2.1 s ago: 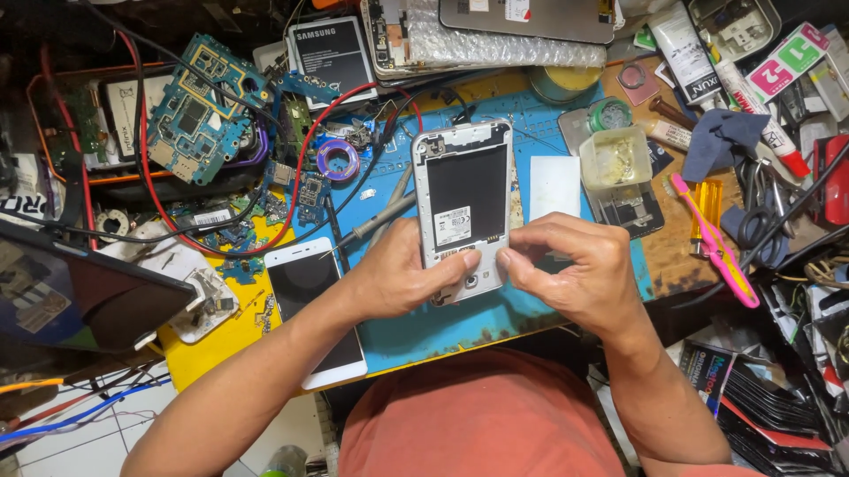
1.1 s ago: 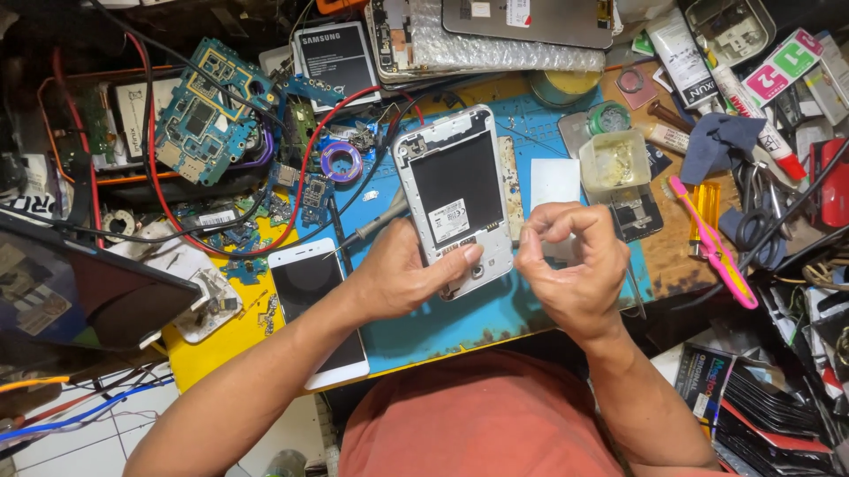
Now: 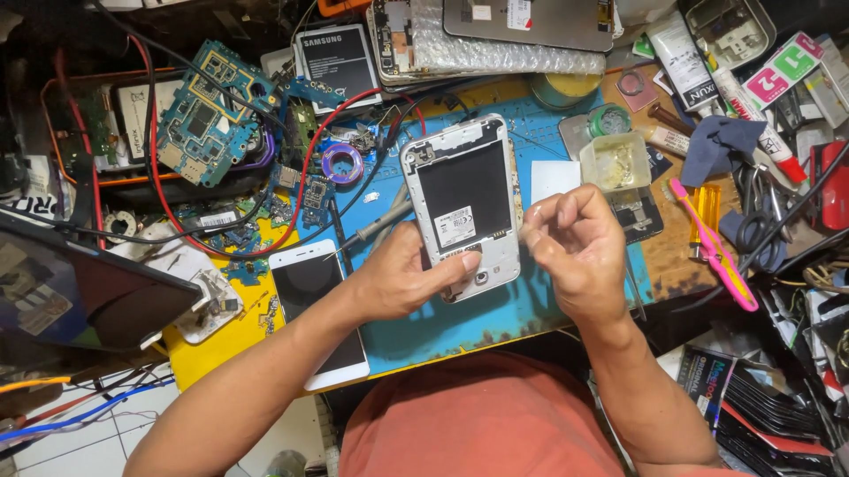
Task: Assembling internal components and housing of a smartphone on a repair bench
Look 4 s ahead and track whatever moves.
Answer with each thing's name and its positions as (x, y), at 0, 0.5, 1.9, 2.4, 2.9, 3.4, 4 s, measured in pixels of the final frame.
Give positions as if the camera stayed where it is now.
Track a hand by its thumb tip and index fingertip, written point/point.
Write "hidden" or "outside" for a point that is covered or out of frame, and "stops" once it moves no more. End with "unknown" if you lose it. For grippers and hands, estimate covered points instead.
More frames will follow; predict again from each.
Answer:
white Samsung smartphone body: (463, 208) (458, 214) (439, 185) (443, 181) (503, 252) (473, 262) (468, 255)
left hand: (471, 260)/(477, 262) (470, 267)/(485, 243) (457, 235)/(471, 249) (470, 227)/(481, 232) (410, 243)/(489, 267) (477, 219)/(469, 266) (473, 235)/(473, 253)
right hand: (530, 232)/(567, 225) (525, 240)/(538, 227) (548, 236)/(530, 238) (503, 255)/(508, 256) (596, 200)/(600, 194) (507, 250)/(522, 257) (500, 259)/(511, 281)

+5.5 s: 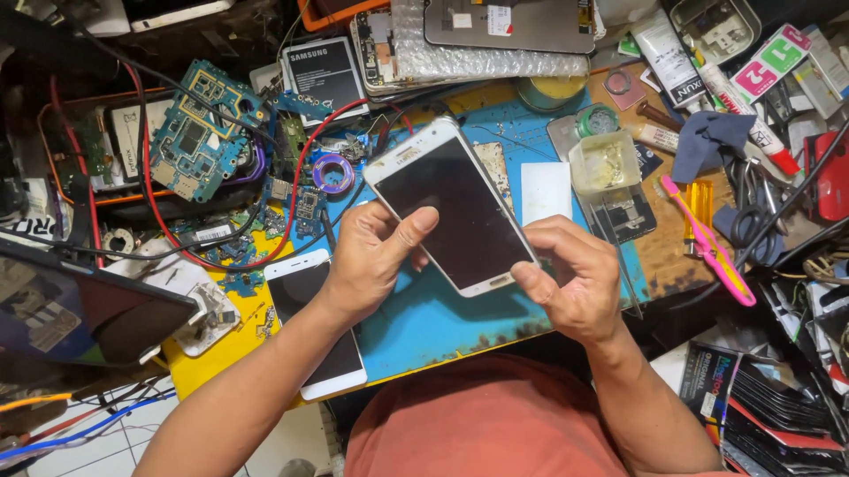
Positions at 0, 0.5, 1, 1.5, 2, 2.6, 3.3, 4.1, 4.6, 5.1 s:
white Samsung smartphone body: (451, 209) (462, 230) (465, 263) (478, 267) (479, 175) (474, 169) (520, 236) (411, 206) (419, 212) (428, 204)
left hand: (427, 216)/(427, 238) (449, 227)/(440, 253) (422, 224)/(436, 250) (452, 231)/(446, 269) (447, 235)/(450, 259) (457, 238)/(462, 256) (472, 268)/(473, 250) (409, 237)/(426, 148) (420, 238)/(446, 163) (442, 264)/(422, 159)
right hand: (519, 261)/(516, 250) (512, 243)/(507, 240) (505, 249)/(503, 236) (533, 190)/(525, 201) (502, 250)/(516, 276) (504, 242)/(503, 279) (552, 252)/(562, 234) outside unknown

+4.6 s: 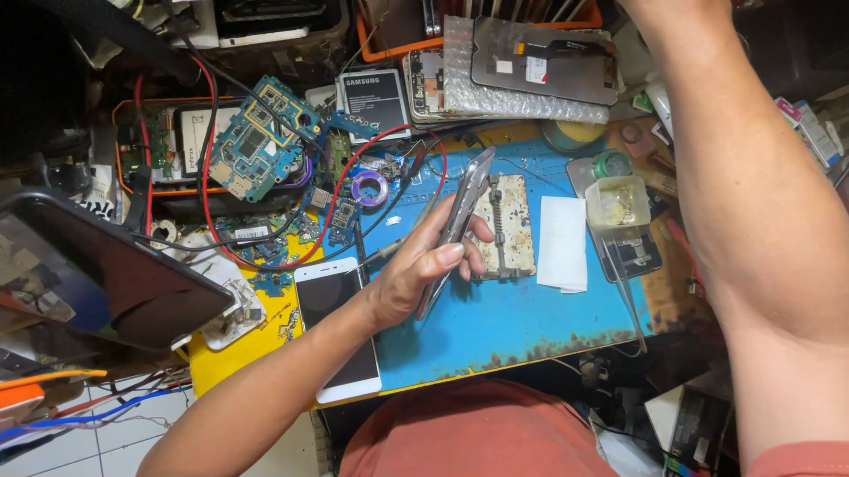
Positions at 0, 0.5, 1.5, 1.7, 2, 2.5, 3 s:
white Samsung smartphone body: (455, 231) (465, 224) (471, 274) (469, 274) (482, 274) (543, 245) (502, 316)
cream Samsung phone back cover: hidden hidden (483, 282) (483, 284) (489, 284) (546, 250) (498, 332)
left hand: (458, 253)/(479, 189) (476, 278)/(459, 184) (456, 282)/(516, 290) (456, 284)/(517, 295) (467, 278)/(513, 289) (485, 262)/(455, 285) (499, 288)/(467, 306)

